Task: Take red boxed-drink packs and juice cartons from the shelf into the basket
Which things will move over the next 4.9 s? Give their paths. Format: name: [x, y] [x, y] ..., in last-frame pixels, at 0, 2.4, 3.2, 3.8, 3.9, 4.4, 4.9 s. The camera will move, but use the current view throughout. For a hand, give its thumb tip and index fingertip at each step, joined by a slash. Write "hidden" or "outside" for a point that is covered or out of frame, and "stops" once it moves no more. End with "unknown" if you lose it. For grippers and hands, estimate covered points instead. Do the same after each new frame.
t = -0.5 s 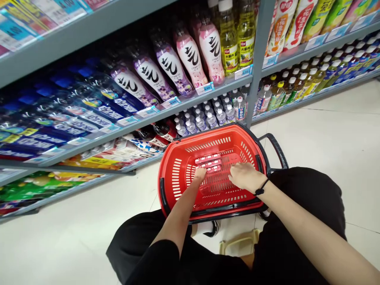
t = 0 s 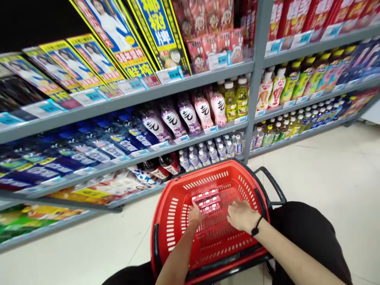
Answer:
red boxed-drink multipack with cartoon faces: [207, 16] outside [198, 224] [185, 195] [183, 195] [184, 194] [186, 206]
left hand: [203, 215]/[194, 204] [213, 241]/[215, 236] [189, 201]/[191, 200] [164, 189]/[172, 188] [163, 190]/[171, 187] [168, 206]/[169, 195] [181, 214]/[178, 195]
right hand: [230, 217]/[230, 217] outside [198, 208]/[201, 197] [214, 182]/[213, 191] [213, 182]/[210, 192] [221, 179]/[210, 188] unknown

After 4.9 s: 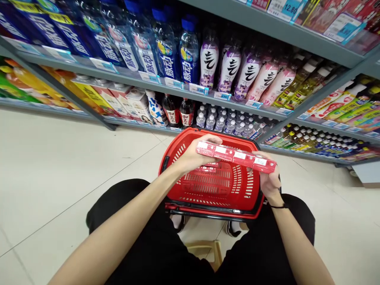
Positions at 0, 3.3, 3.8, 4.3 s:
red boxed-drink multipack with cartoon faces: [236, 158] [252, 195] [261, 179] [223, 159]
left hand: [221, 162]/[221, 145] [244, 212]/[269, 206] [230, 188]/[256, 175] [214, 164]/[213, 145]

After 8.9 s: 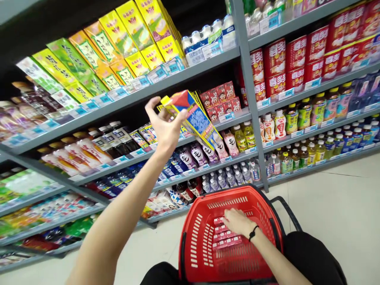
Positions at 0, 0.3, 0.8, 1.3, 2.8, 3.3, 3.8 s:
tall blue and yellow coconut juice carton: [195, 120] [217, 207] [218, 231] [223, 220] [225, 212] [226, 209] [222, 213]
left hand: [187, 111]/[164, 101] [208, 179]/[202, 161] [209, 214]/[207, 196] [218, 219]/[217, 197] unknown
right hand: [224, 218]/[225, 221] [227, 193]/[214, 204] [213, 229]/[217, 221] [219, 222]/[225, 214] [220, 215]/[225, 212] [220, 214]/[226, 209] [218, 218]/[225, 211]

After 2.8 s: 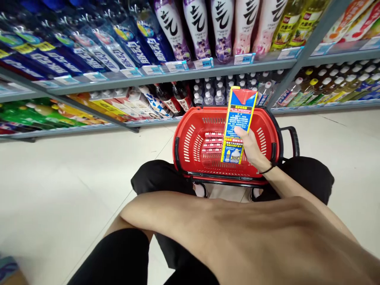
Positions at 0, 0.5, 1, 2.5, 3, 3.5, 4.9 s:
tall blue and yellow coconut juice carton: [239, 126] [242, 122] [234, 126] [236, 129] [230, 134] [213, 125] [220, 127]
right hand: [235, 128]/[234, 127] [236, 127]/[237, 124] [232, 130]/[234, 126] [233, 128]/[229, 131] [229, 132]/[222, 133] [213, 149]/[216, 134] [221, 142]/[221, 135]

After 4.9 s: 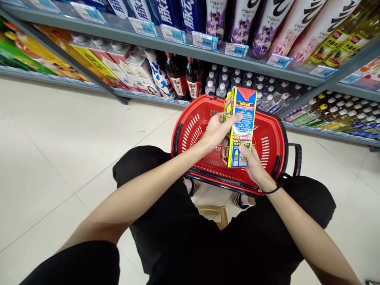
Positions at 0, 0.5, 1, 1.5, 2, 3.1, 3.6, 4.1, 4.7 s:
tall blue and yellow coconut juice carton: [240, 128] [241, 127] [241, 129] [243, 132] [242, 132] [241, 128] [239, 128] [236, 119] [232, 116]
left hand: [244, 115]/[237, 119] [246, 114]/[239, 120] [244, 114]/[239, 122] [247, 118]/[241, 127] [245, 117]/[239, 126] [247, 123]/[244, 123] [249, 133]/[247, 124] [245, 117]/[244, 114] [242, 114]/[239, 115]
right hand: [239, 145]/[236, 137] [239, 145]/[236, 136] [238, 144]/[231, 140] [241, 142]/[233, 142] [240, 142]/[234, 140] [237, 152]/[236, 139] [237, 152]/[236, 139] [247, 142]/[240, 133] [237, 150]/[237, 134]

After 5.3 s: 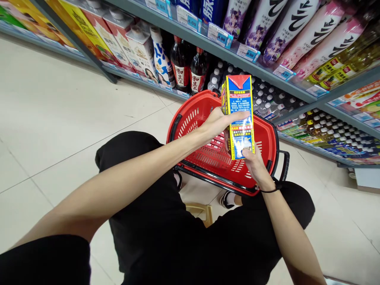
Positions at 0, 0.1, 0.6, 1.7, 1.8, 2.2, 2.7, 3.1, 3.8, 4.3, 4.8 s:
tall blue and yellow coconut juice carton: [239, 117] [239, 117] [238, 116] [238, 111] [238, 112] [238, 112] [237, 109] [239, 113] stops
left hand: [252, 115]/[247, 118] [251, 115]/[246, 118] [250, 113]/[246, 117] [252, 112]/[243, 107] [254, 112]/[244, 107] [254, 111]/[245, 108] [250, 108]/[244, 106] [254, 113]/[247, 111] stops
right hand: [241, 149]/[239, 135] [240, 149]/[239, 134] [240, 147]/[239, 135] [232, 152]/[243, 131] [243, 146]/[243, 130] [249, 144]/[243, 132] [240, 149]/[241, 131] [238, 151]/[243, 136] [238, 152]/[244, 137] stops

